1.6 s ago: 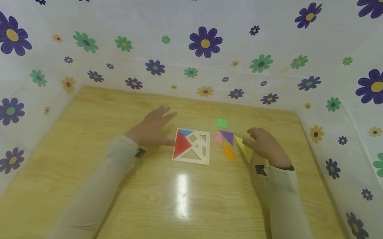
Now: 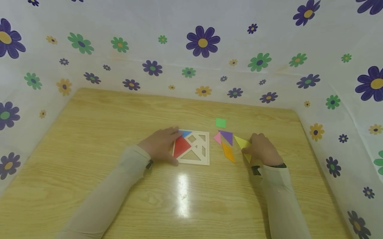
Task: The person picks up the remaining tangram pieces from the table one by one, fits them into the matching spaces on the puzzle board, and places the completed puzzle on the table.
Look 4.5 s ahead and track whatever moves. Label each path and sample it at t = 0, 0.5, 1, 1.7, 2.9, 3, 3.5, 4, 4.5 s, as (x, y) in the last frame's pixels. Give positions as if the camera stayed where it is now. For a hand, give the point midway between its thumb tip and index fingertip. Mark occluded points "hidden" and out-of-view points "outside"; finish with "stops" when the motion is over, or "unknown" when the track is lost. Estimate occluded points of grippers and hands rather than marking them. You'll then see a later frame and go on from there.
large yellow triangle piece: (244, 145) (244, 144) (242, 143) (243, 138) (239, 133) (238, 133) (234, 136) (229, 138) (227, 138)
right hand: (246, 148) (245, 146) (244, 142) (247, 140) (242, 131) (241, 131) (237, 133) (233, 135) (231, 135)

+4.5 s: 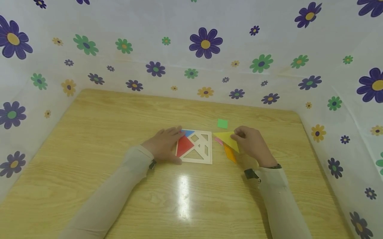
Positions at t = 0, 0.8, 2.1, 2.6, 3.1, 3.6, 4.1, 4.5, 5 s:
large yellow triangle piece: (229, 139) (211, 142) (197, 153) (196, 155) stops
right hand: (233, 136) (214, 137) (199, 148) (198, 149) (198, 148) (198, 150) (198, 150) (199, 149) (227, 137)

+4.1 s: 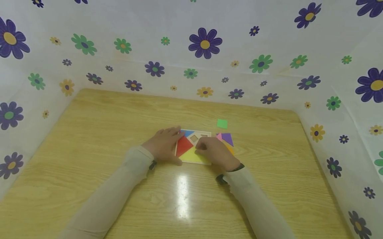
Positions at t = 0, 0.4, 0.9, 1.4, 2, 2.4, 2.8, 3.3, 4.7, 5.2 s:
orange parallelogram piece: (231, 149) (231, 149) (231, 149) (230, 153) (230, 152) (229, 151) (229, 151) (228, 151) (224, 150) (222, 149)
right hand: (197, 150) (198, 149) (226, 137) (228, 148) (228, 151) (230, 151) (229, 151) (229, 149) (225, 146) (223, 145)

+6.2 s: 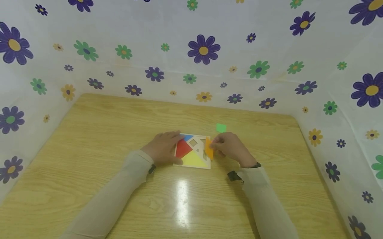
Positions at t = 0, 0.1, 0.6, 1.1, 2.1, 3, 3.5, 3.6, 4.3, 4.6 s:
orange parallelogram piece: (209, 149) (208, 148) (204, 154) stops
right hand: (212, 146) (211, 146) (208, 151) (208, 152) (207, 153) (225, 138) (224, 140) stops

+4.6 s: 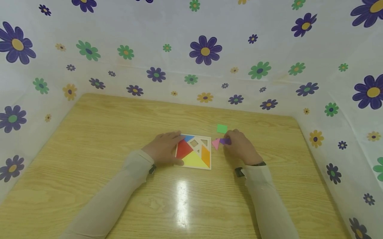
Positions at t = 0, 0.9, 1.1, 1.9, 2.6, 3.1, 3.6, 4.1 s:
purple triangle piece: (226, 141) hidden hidden (233, 146) stops
right hand: (225, 142) (220, 144) (223, 145) (227, 134) (226, 129) stops

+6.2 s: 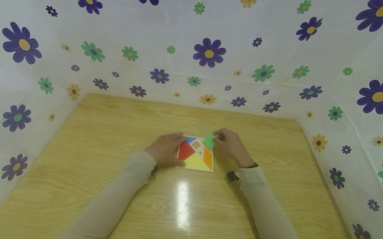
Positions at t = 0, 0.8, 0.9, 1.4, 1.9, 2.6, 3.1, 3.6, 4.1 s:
green square piece: (209, 141) (201, 142) (199, 143) (197, 144) stops
right hand: (214, 137) (206, 141) (204, 141) (202, 142) (201, 143) (199, 147) (200, 145) (199, 145) (213, 138)

